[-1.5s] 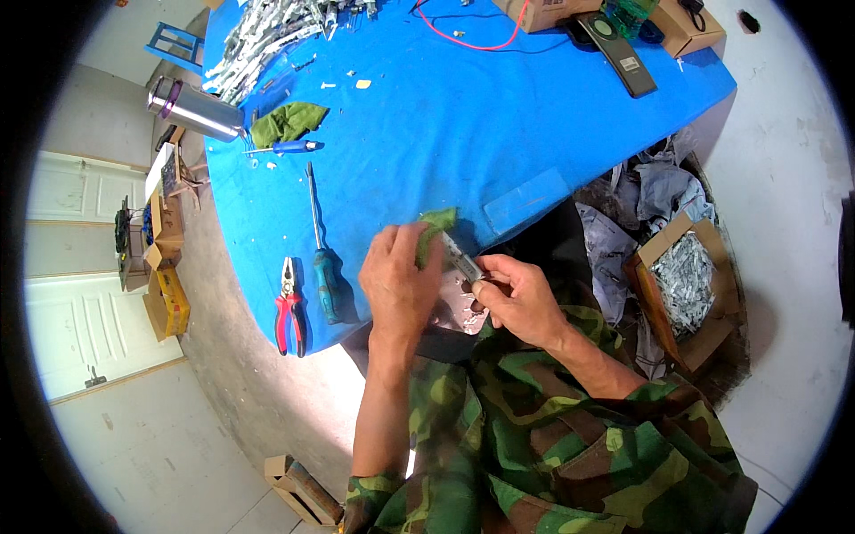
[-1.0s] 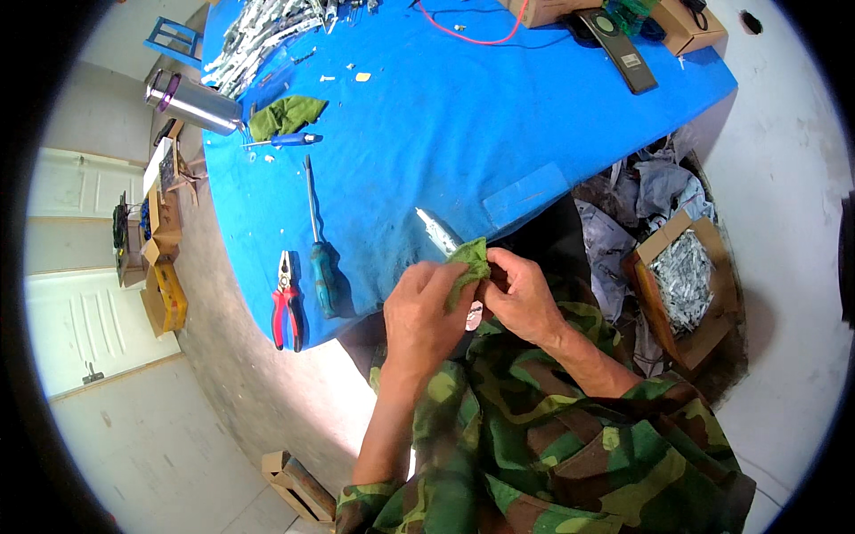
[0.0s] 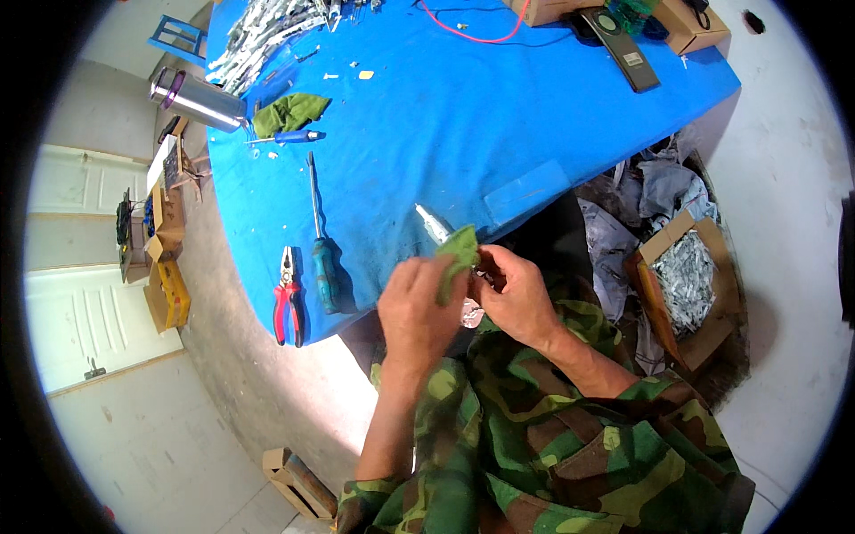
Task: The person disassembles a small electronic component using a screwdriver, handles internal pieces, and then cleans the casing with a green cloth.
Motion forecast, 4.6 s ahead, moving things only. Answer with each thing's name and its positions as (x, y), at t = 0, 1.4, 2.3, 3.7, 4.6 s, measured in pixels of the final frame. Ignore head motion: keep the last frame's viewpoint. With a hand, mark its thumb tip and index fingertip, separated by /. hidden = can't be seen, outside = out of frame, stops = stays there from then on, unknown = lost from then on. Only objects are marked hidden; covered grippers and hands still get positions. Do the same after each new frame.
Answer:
green cloth: (458, 254) (422, 247) (444, 247) (372, 242) (372, 242)
long silver-white component casing: (440, 231) (449, 250) (424, 234) (416, 280) (420, 293)
left hand: (454, 270)/(444, 258) (426, 255)/(415, 245) (444, 258)/(432, 249) (426, 301)/(429, 297) (425, 310)/(434, 305)
right hand: (472, 276)/(469, 253) (474, 278)/(474, 254) (466, 270)/(465, 256) (441, 316)/(442, 300) (452, 305)/(442, 299)

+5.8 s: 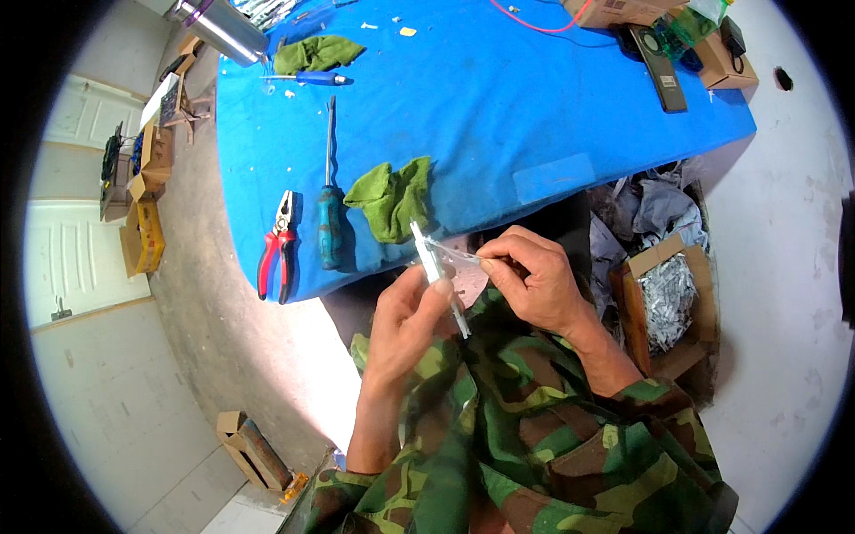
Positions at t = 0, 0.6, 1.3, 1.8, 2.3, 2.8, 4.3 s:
long silver-white component casing: (436, 274) (451, 284) (448, 277) (455, 284) (438, 274) (466, 271) (458, 262)
thin metal clip strip: (462, 255) (497, 218) (482, 284) (509, 253) (698, 303) hidden hidden
left hand: (447, 279)/(456, 275) (452, 309)/(461, 302) (457, 304)/(455, 293) (464, 311)/(454, 297) (456, 303)/(450, 283) (483, 294)/(470, 277) (471, 273)/(465, 255)
right hand: (490, 263)/(486, 259) (516, 207)/(518, 205) (470, 276)/(458, 272) (511, 232)/(499, 231) (708, 297)/(698, 296) (637, 316)/(637, 315) (494, 308)/(497, 291)

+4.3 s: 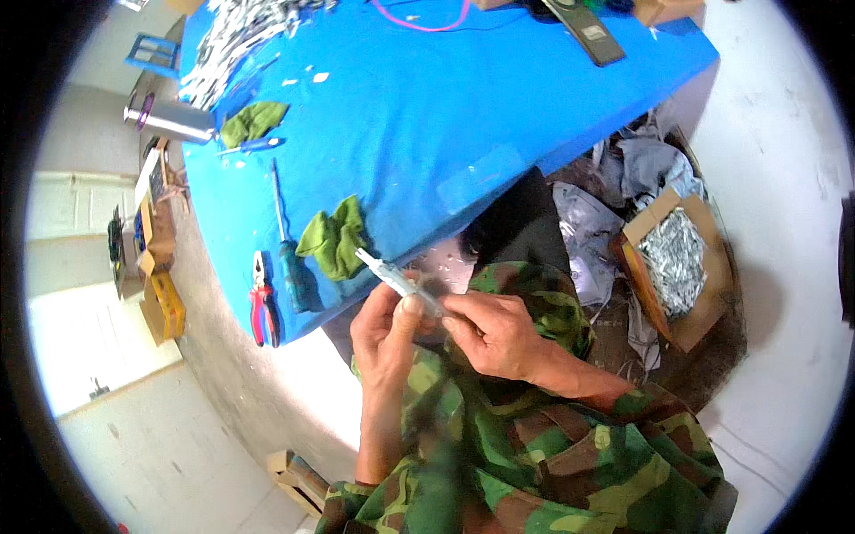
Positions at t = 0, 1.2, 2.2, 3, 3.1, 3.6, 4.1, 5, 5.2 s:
green cloth: (334, 239) (341, 233) (414, 283) (408, 211) (391, 195) (431, 236) (385, 199) (398, 200) (389, 195)
long silver-white component casing: (402, 284) (438, 228) (450, 223) (428, 245) (418, 235) (402, 223) (418, 239) stops
left hand: (413, 293)/(412, 275) (349, 252)/(326, 228) (402, 304)/(398, 289) (403, 234)/(396, 218) (390, 219)/(380, 207) (426, 257)/(415, 244) (389, 219)/(378, 216) (402, 217)/(389, 222) (392, 209)/(380, 215)
right hand: (448, 320)/(446, 304) (454, 254)/(444, 263) (461, 254)/(458, 253) (434, 255)/(431, 256) (435, 257)/(435, 254) (432, 262)/(440, 245) (430, 265)/(436, 245) (434, 263)/(444, 244) (434, 262)/(444, 244)

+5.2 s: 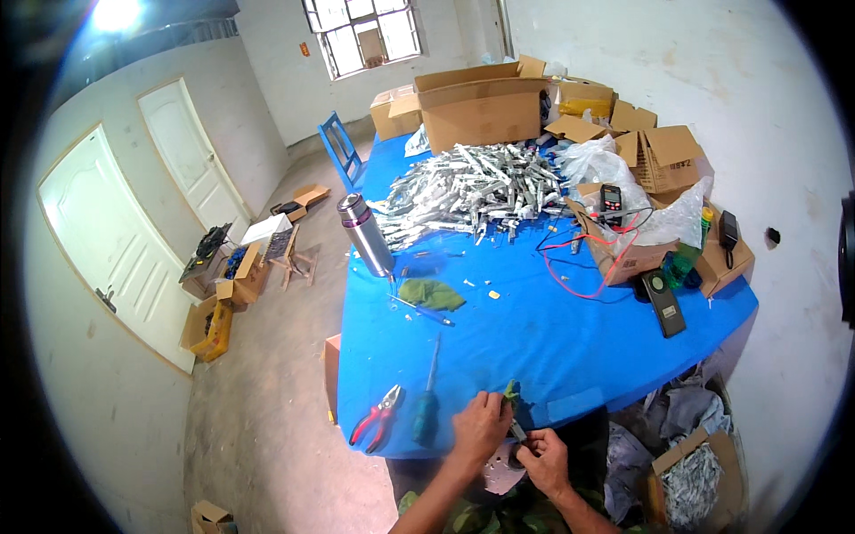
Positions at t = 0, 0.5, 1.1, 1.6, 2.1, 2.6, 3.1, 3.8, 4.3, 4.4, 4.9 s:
green cloth: (510, 394) (525, 423) (516, 395) (518, 429) (520, 398) (501, 387) (521, 402) (518, 413) (521, 393) (520, 391) (529, 423)
long silver-white component casing: (516, 429) (505, 414) (516, 431) (507, 414) (519, 427) (516, 417) (520, 428) (518, 426) (520, 424) (520, 423) (517, 406)
left hand: (508, 403)/(498, 404) (518, 439)/(513, 431) (509, 408)/(502, 405) (505, 437)/(504, 427) (512, 405)/(507, 399) (499, 400)/(495, 394) (513, 412)/(509, 406) (508, 421)/(505, 414) (513, 404)/(507, 399) (512, 400)/(506, 396) (517, 430)/(515, 422)
right hand: (516, 448)/(526, 439) (523, 439)/(519, 439) (519, 442)/(517, 445) (525, 440)/(516, 439) (531, 440)/(520, 443) stops

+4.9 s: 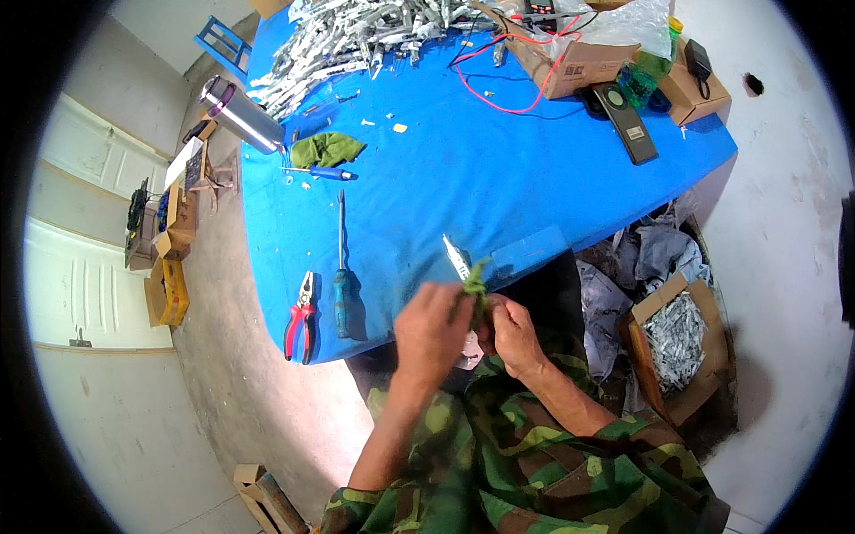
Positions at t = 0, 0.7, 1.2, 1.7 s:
green cloth: (476, 286) (447, 225) (486, 280) (471, 244)
long silver-white component casing: (460, 263) (469, 273) (468, 263) (482, 289)
left hand: (462, 297)/(457, 287) (442, 237)/(434, 235) (475, 299)/(469, 290) (463, 254)/(456, 249)

